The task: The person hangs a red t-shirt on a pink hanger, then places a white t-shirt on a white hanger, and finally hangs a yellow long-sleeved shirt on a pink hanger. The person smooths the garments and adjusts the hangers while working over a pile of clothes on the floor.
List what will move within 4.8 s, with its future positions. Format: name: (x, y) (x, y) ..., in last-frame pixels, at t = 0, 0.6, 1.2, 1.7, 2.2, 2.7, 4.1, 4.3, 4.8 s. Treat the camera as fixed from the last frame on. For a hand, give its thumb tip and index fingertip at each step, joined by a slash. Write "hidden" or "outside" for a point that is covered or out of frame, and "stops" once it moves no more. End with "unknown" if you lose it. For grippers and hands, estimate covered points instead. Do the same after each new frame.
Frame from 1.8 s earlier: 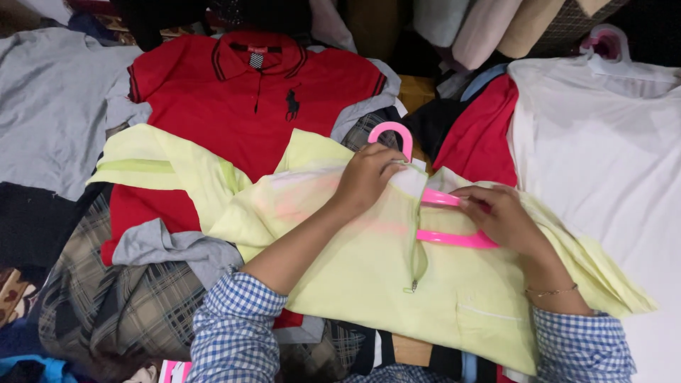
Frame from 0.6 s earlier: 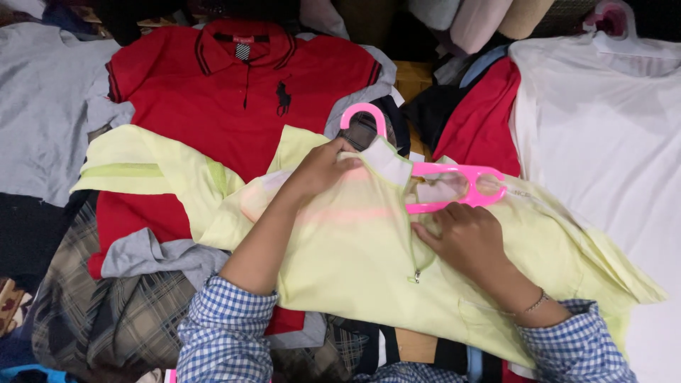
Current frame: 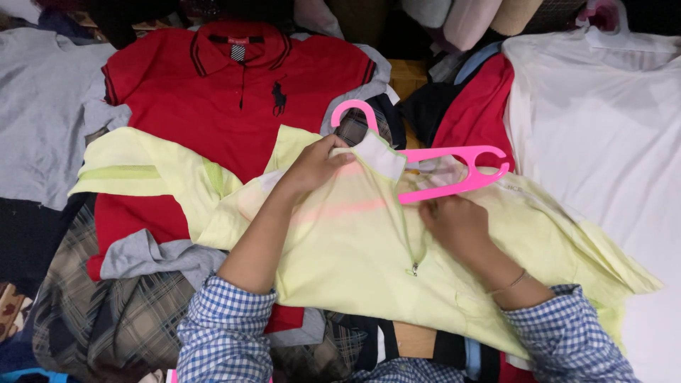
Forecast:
pink plastic hanger: (372, 165) (371, 165) (373, 171) (379, 171) (385, 172) (408, 170) (424, 160) (423, 157) (418, 162)
left hand: (355, 158)/(350, 152) (350, 159)/(346, 158) (351, 172)/(347, 164) (355, 170)/(355, 159) (364, 171)/(363, 159) (361, 168)/(362, 149) (361, 167)/(360, 152) (360, 165)/(361, 149) (414, 274)/(397, 267)
right hand: (423, 212)/(440, 212) (508, 191)/(508, 216) (503, 172)/(509, 186) (489, 186)/(486, 182) (402, 223)/(407, 172) (423, 219)/(436, 170) (422, 215)/(427, 167) (424, 203)/(432, 162) (412, 247)/(409, 243)

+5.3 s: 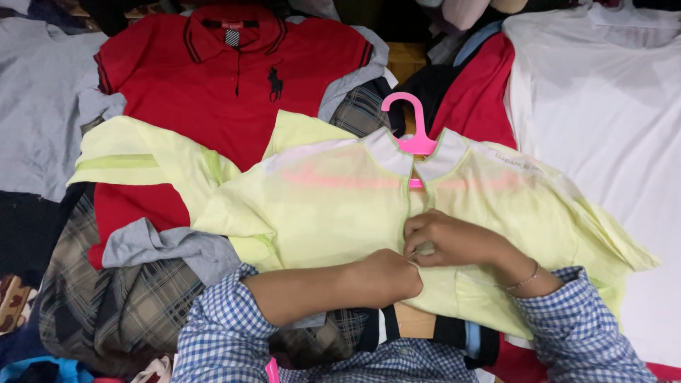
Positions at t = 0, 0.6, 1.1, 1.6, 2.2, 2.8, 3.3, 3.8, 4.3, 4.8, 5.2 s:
yellow long-sleeved zip shirt: (399, 239) (399, 235) (402, 238) (401, 241) (402, 229) (405, 238) (405, 245) (409, 246) (413, 236) (434, 186) (474, 182)
pink plastic hanger: (419, 147) (419, 147) (419, 147) (419, 147) (419, 147) (419, 147) (414, 146) (415, 148) (420, 128) (473, 45) (526, 50)
left hand: (390, 298)/(393, 288) (404, 292)/(404, 292) (421, 249)/(428, 232) (408, 266)/(436, 243) (408, 267)/(437, 244) (413, 194)/(426, 183) (354, 138)/(357, 115) (355, 199)/(350, 134) (355, 186)/(350, 128) (402, 124)/(387, 71) (445, 120)/(443, 60)
right hand: (415, 265)/(408, 262) (414, 214)/(414, 210) (416, 187)/(418, 180) (418, 171)/(417, 165) (421, 133)/(422, 124) (451, 145)/(447, 123) (497, 207)/(509, 145) (500, 207)/(514, 153) (545, 190)/(569, 156) (595, 268)/(579, 221) (616, 260)/(621, 240)

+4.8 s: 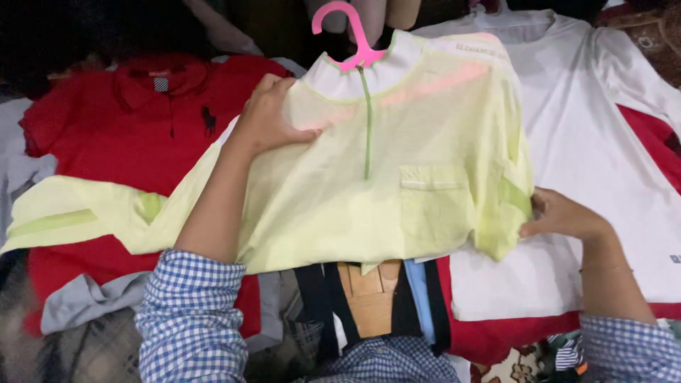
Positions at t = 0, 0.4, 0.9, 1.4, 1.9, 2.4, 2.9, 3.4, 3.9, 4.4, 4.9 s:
yellow long-sleeved zip shirt: (367, 186) (391, 183) (491, 192) (537, 162) (499, 145) (488, 154) (488, 155) (497, 140) (500, 141) (515, 150) (533, 180)
pink plastic hanger: (363, 60) (410, 58) (518, 57) (572, 20) outside (521, 6) (520, 18) stops
left hand: (320, 135)/(299, 92) (360, 126)/(350, 75) (458, 116)/(452, 67) (514, 78)/(508, 25) (495, 40)/(506, 2) (482, 43)/(481, 30) (530, 101)/(538, 95) (530, 238)/(534, 208) (514, 201)/(517, 201) (576, 243)/(594, 241) (593, 327)/(628, 330)
right hand: (519, 233)/(502, 195) (538, 223)/(538, 204) outside outside outside outside outside outside (670, 165)/outside outside outside

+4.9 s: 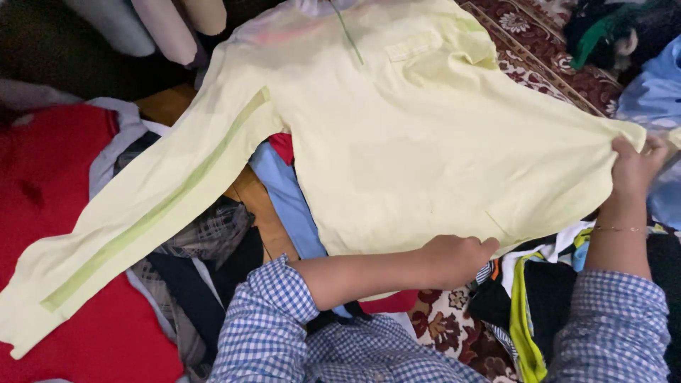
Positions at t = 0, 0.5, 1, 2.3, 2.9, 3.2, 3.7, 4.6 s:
yellow long-sleeved zip shirt: (410, 138) (406, 148) (410, 142) (410, 142) (399, 125) (394, 128) (378, 138) (394, 143)
left hand: (460, 264)/(485, 255) (495, 245)/(474, 246) (376, 134)/(363, 115) (352, 110)/(354, 102) (237, 184)/(205, 163) (170, 225)/(150, 199) (132, 196)/(131, 173) (352, 260)/(344, 204)
right hand: (618, 138)/(645, 138) (569, 163)/(605, 149) (457, 107)/(462, 90) (390, 90)/(397, 70) (284, 147)/(271, 117) (272, 162)/(262, 128) (276, 164)/(265, 128) (369, 189)/(363, 194)

